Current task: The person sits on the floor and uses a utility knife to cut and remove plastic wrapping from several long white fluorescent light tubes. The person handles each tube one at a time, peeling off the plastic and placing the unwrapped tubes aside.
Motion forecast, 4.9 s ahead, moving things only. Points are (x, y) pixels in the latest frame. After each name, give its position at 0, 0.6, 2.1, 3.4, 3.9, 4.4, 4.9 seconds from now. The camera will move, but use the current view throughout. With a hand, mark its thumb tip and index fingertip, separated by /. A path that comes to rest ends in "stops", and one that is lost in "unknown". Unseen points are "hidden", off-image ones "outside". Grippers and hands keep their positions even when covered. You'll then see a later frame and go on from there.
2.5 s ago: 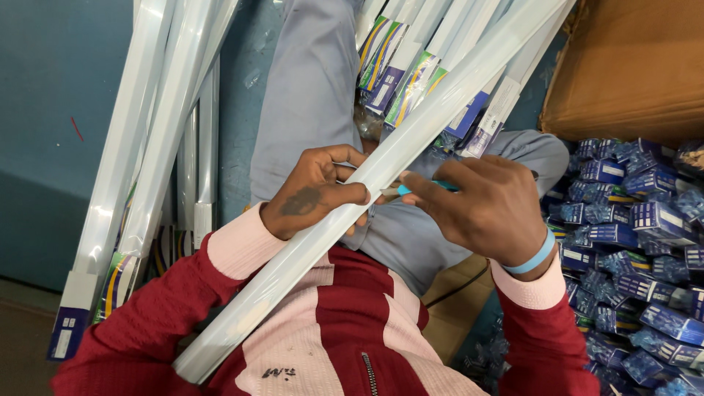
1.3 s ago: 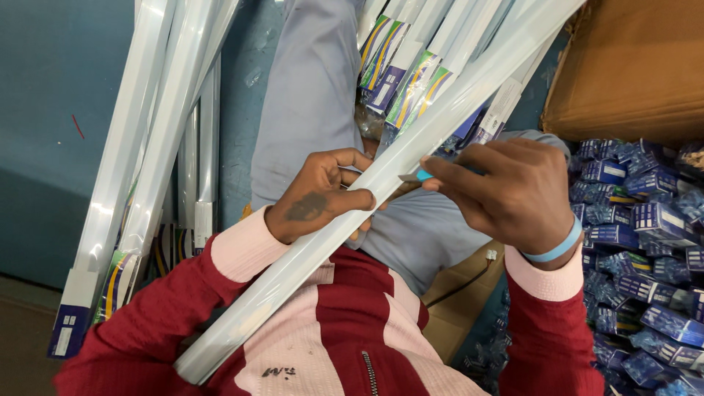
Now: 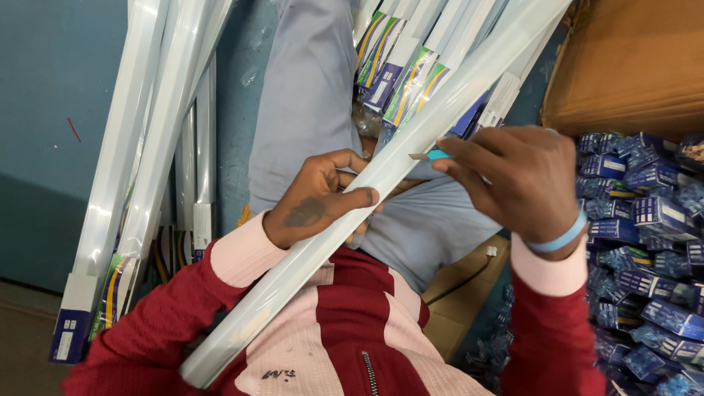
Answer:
blue utility knife: (449, 154) (412, 192) (444, 201) (451, 194) (448, 199) (445, 198) (439, 204)
right hand: (436, 166)/(446, 147) (399, 172)/(407, 161) (427, 169)/(412, 163) (408, 177)/(412, 162) (416, 175)/(412, 164) (405, 180)/(400, 158) (403, 190)/(405, 170)

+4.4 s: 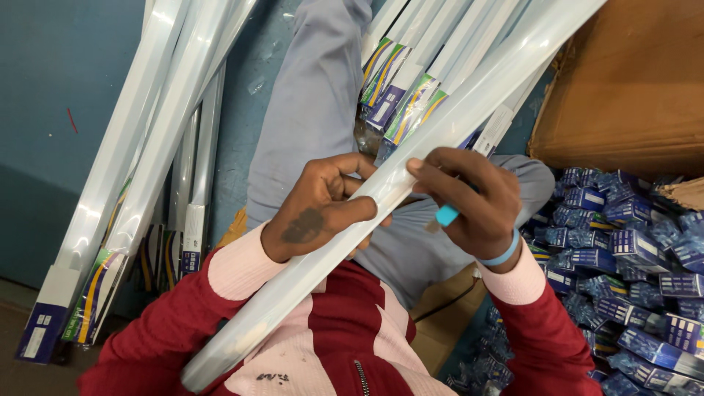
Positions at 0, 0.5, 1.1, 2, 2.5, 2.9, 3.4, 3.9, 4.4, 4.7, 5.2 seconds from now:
blue utility knife: (452, 211) (446, 216) (448, 217) (455, 208) (450, 202) (447, 205) (464, 196) (530, 62) (506, 114) (493, 156) (597, 201)
long white light tube: (418, 154) (428, 153) (428, 150) (427, 147) (429, 148) (449, 139) (457, 93) outside outside outside outside
left hand: (372, 208)/(383, 192) (376, 214)/(387, 197) (376, 210)/(388, 194) (375, 208)/(387, 195) (371, 211)/(384, 196) (372, 213)/(384, 199) (377, 154)/(391, 144) (441, 136)/(445, 85) (414, 86)/(413, 15) (406, 50)/outside (398, 52)/outside
right hand: (413, 192)/(412, 170) (411, 201)/(416, 182) (414, 201)/(407, 180) (421, 193)/(409, 172) (414, 180)/(418, 172) (417, 175)/(427, 171) (429, 188)/(453, 159) (495, 49)/(485, 47) (481, 96)/(482, 82) (465, 134)/(459, 127) (586, 175)/(608, 179)

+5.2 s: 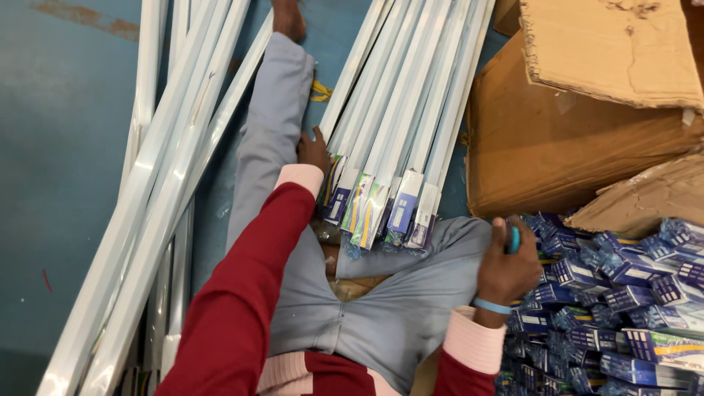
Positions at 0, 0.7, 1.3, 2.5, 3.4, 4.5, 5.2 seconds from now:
blue utility knife: (513, 239) (491, 264) (389, 197) (387, 239) (358, 292) (385, 263) (381, 272)
long white light tube: (354, 64) (298, 162) stops
long white light tube: (185, 148) (172, 153) (349, 186) (335, 240) (320, 269) (337, 256) (335, 259)
left hand: (336, 157)/(319, 121) (183, 174)/(170, 141) (295, 313)/(290, 280) (321, 297)/(319, 247) (325, 297)/(336, 272) (330, 301)/(341, 277) (331, 298)/(347, 273)
right hand: (496, 220)/(513, 220) (476, 245)/(478, 242) (354, 191)/(358, 167) (380, 246)/(382, 224) (358, 294)/(355, 278) (386, 265)/(383, 251) (385, 272)/(363, 270)

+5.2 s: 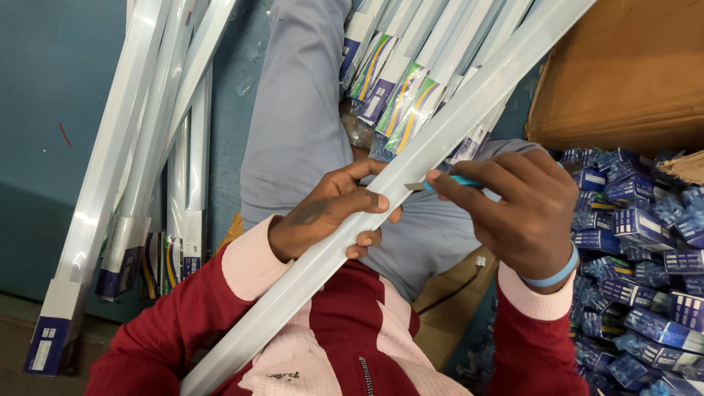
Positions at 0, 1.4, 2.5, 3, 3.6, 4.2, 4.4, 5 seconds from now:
blue utility knife: (456, 181) (489, 167) (436, 192) (451, 173) (459, 183) (462, 180) (460, 175) (445, 211)
long white light tube: (427, 150) (431, 145) (423, 147) (391, 144) (420, 153) (426, 153) (423, 152) (434, 154)
left hand: (384, 202)/(403, 178) (380, 199)/(399, 180) (385, 202)/(400, 181) (390, 186)/(377, 145) (387, 190)/(388, 176) (396, 216)/(398, 183) (405, 207)/(390, 193) (393, 200)/(389, 198)
right hand: (459, 183)/(435, 175) (481, 162)/(464, 161) (433, 178)/(430, 175) (443, 172)/(447, 158) (450, 186)/(462, 173) (421, 168)/(459, 138) (426, 165)/(464, 135) (433, 220)/(433, 206)

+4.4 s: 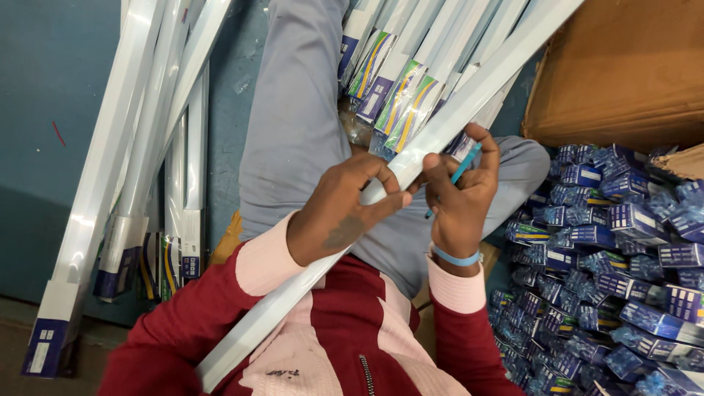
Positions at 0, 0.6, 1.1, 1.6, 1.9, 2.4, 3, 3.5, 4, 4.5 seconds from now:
blue utility knife: (461, 169) (447, 205) (463, 175) (466, 171) (460, 180) (459, 180) (490, 154) (487, 162) (428, 221) (449, 193)
left hand: (406, 202)/(391, 187) (394, 194)/(390, 193) (391, 197)/(383, 194) (395, 208)/(400, 174) (396, 217)/(399, 172) (395, 220)/(400, 176) (396, 222)/(399, 175) (393, 212)/(400, 170) (380, 195)/(396, 169) (394, 198)/(397, 166)
right hand: (427, 160)/(465, 129) (435, 215)/(435, 200) (459, 179)/(455, 173) (461, 173)/(460, 163) (444, 189)/(425, 181) (419, 200)/(406, 187) (443, 169)/(430, 162) (438, 173)/(446, 159) (399, 204)/(409, 188) (446, 189)/(456, 177)

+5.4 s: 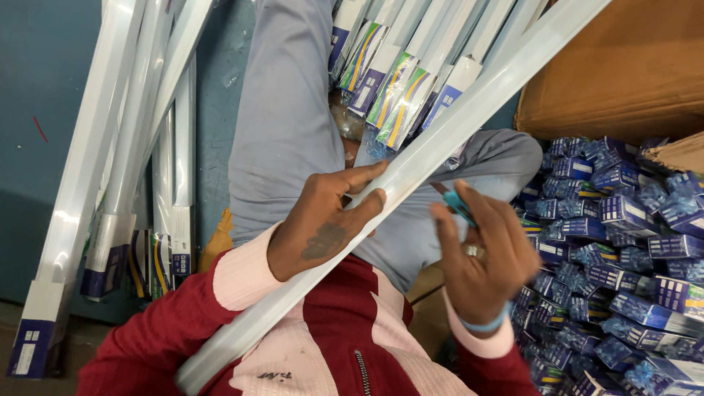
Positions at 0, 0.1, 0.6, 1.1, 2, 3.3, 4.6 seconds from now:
blue utility knife: (456, 205) (443, 194) (421, 202) (422, 203) (464, 213) (458, 78) (465, 128)
long white light tube: (426, 154) (429, 154) (430, 152) (431, 154) (418, 133) outside outside
long white light tube: (183, 46) (183, 46) (183, 46) (183, 46) (183, 46) (183, 46) outside
left hand: (380, 197)/(386, 167) (377, 199)/(388, 166) (362, 193)/(389, 169) (363, 195)/(392, 170) (372, 177)/(376, 136) (374, 35)/outside (223, 34)/(204, 27)
right hand: (438, 197)/(463, 178) (406, 200)/(442, 175) (398, 192)/(417, 183) (400, 196)/(415, 179) (425, 195)/(431, 189) (440, 64)/(431, 57) (446, 124)/(442, 113)

